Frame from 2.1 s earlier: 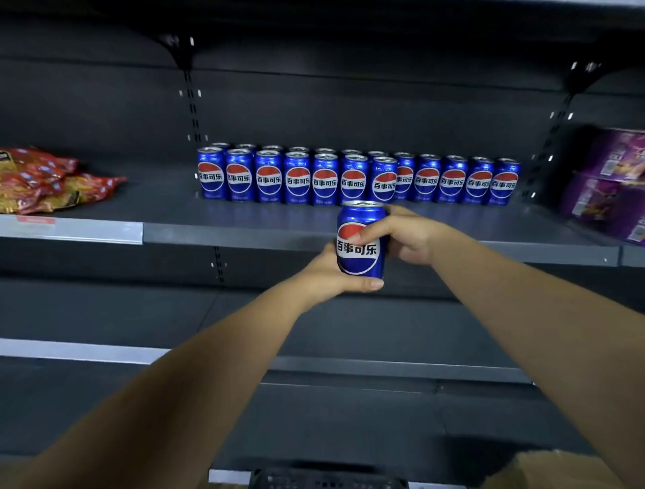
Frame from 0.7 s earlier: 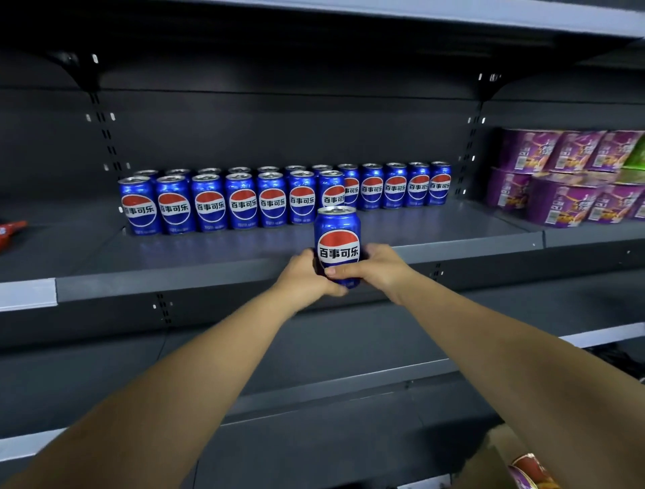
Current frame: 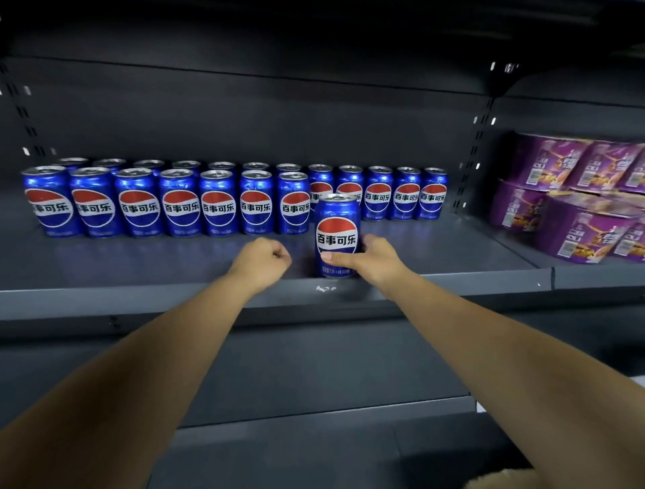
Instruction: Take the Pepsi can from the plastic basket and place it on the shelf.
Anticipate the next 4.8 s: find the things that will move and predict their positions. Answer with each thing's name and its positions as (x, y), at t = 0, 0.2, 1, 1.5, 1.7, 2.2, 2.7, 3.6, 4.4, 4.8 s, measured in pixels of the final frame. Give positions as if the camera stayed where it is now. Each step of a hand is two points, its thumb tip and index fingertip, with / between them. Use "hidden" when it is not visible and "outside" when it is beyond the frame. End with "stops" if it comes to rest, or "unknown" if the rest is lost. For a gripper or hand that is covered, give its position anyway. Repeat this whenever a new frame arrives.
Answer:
blue Pepsi can: (337, 235) (336, 230) (325, 204) (326, 202) (325, 203) (325, 203) (325, 203) (325, 203) hidden hidden
left hand: (281, 257)/(289, 265) (295, 244)/(304, 250) (297, 233)/(297, 238) (299, 235)/(299, 240) (307, 244)/(297, 248) (255, 269)/(250, 269) (197, 347)/(198, 341) outside outside outside
right hand: (322, 258)/(336, 244) (323, 251)/(338, 239) (309, 229)/(338, 224) (310, 233)/(339, 226) (314, 241)/(334, 228) (272, 268)/(273, 259) (204, 353)/(226, 336) outside outside outside

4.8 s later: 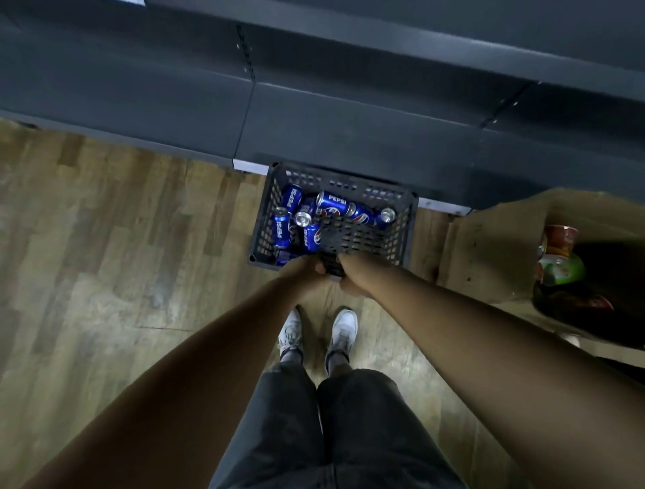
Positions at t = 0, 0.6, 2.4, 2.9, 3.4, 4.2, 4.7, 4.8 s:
blue Pepsi can: hidden hidden (323, 212) (323, 212) (336, 230) (335, 228) (340, 234) (341, 237)
left hand: (325, 274)/(322, 275) (303, 313)/(302, 318) unknown
right hand: (338, 279)/(340, 270) (331, 300)/(328, 309) (328, 237)/(331, 236) (349, 238)/(353, 236) (335, 226)/(345, 222) (332, 236)/(343, 219) (333, 240)/(352, 221) (332, 240)/(355, 225)

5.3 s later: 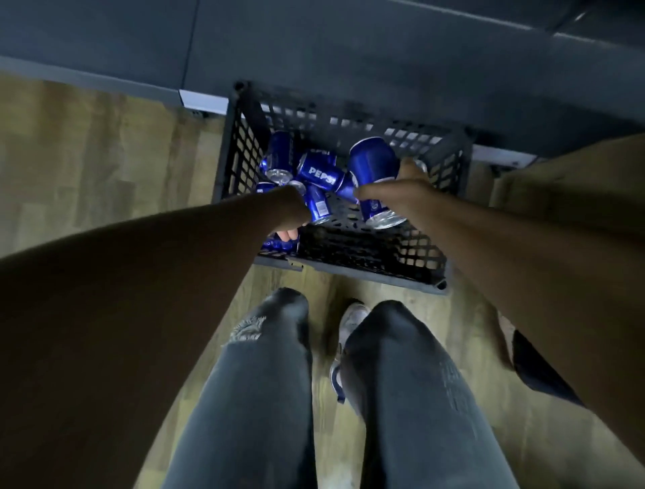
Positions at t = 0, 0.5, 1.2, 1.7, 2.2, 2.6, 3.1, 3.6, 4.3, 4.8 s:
blue Pepsi can: (378, 182) outside hidden hidden hidden hidden hidden hidden hidden hidden
left hand: (309, 215)/(304, 218) outside unknown
right hand: (350, 188)/(382, 169) outside unknown

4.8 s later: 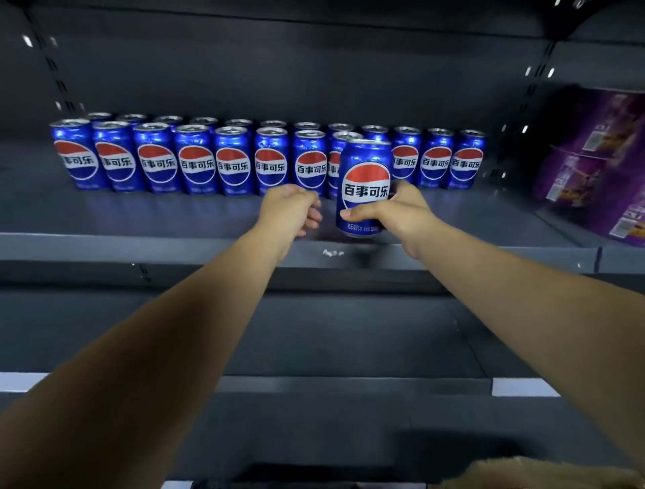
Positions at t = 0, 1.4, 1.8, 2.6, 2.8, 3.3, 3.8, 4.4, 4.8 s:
blue Pepsi can: (364, 189) (375, 167) (377, 167) (379, 169) (379, 169) (379, 169) (379, 169) hidden hidden
left hand: (314, 193)/(318, 203) (347, 187)/(353, 197) (347, 187)/(352, 197) (343, 198)/(347, 208) (329, 206)/(328, 217) (279, 290)/(289, 288) (264, 393)/(276, 381) (297, 484)/(304, 470) outside
right hand: (337, 216)/(359, 190) (358, 187)/(390, 173) (368, 186)/(390, 174) (366, 203)/(383, 170) (353, 220)/(364, 192) (325, 309)/(319, 270) (308, 416)/(290, 379) (339, 483)/(326, 434) outside

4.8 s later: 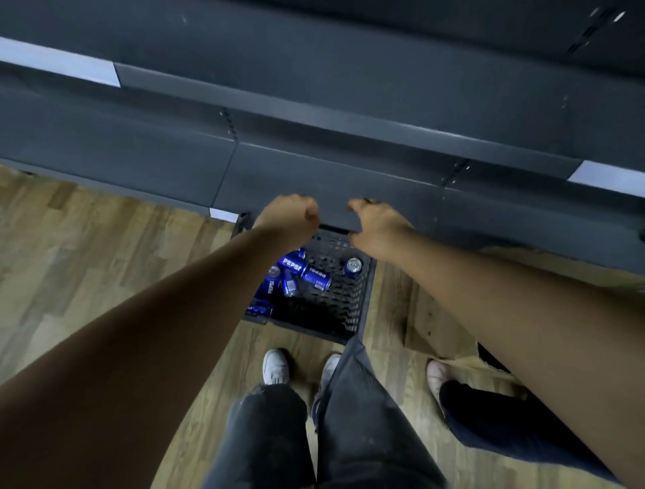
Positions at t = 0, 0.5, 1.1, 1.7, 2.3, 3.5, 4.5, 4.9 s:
blue Pepsi can: (316, 278) (316, 278) (316, 278) (316, 278) (312, 275) (320, 269) (322, 245) (322, 173)
left hand: (303, 212)/(307, 225) (275, 235)/(280, 235) (281, 279)/(281, 279) (292, 280)/(288, 278) (294, 277)/(293, 276) (293, 275)/(292, 273) (285, 258)/(292, 264) (299, 151)/(317, 169)
right hand: (352, 231)/(348, 201) (307, 254)/(307, 240) (320, 298)/(316, 288) (323, 280)/(322, 272) (315, 288)/(314, 276) (318, 282)/(329, 258) (319, 269)/(338, 228) (310, 209)/(342, 154)

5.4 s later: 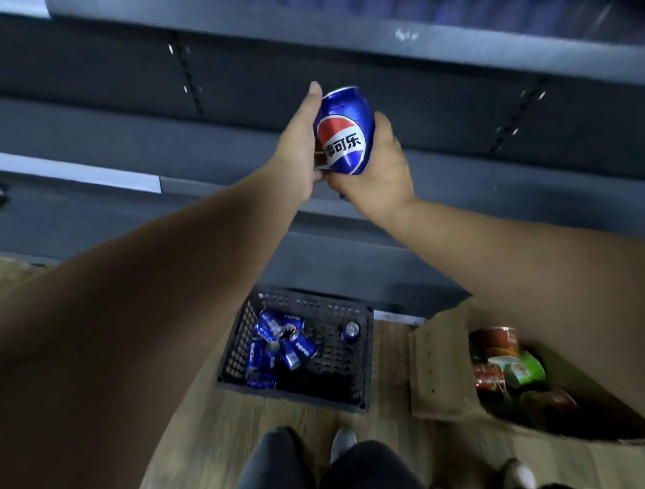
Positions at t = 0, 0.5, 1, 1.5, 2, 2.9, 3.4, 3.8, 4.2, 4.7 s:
blue Pepsi can: (344, 136) outside (378, 1) outside outside outside outside outside outside outside
left hand: (320, 85)/(346, 118) outside outside outside outside outside outside outside outside outside
right hand: (323, 178)/(365, 117) (329, 77)/outside (350, 47)/(339, 33) (320, 46)/outside (327, 61)/(350, 15) (319, 50)/(304, 36) (254, 49)/(282, 32) (323, 43)/(367, 5) outside (495, 15)/outside

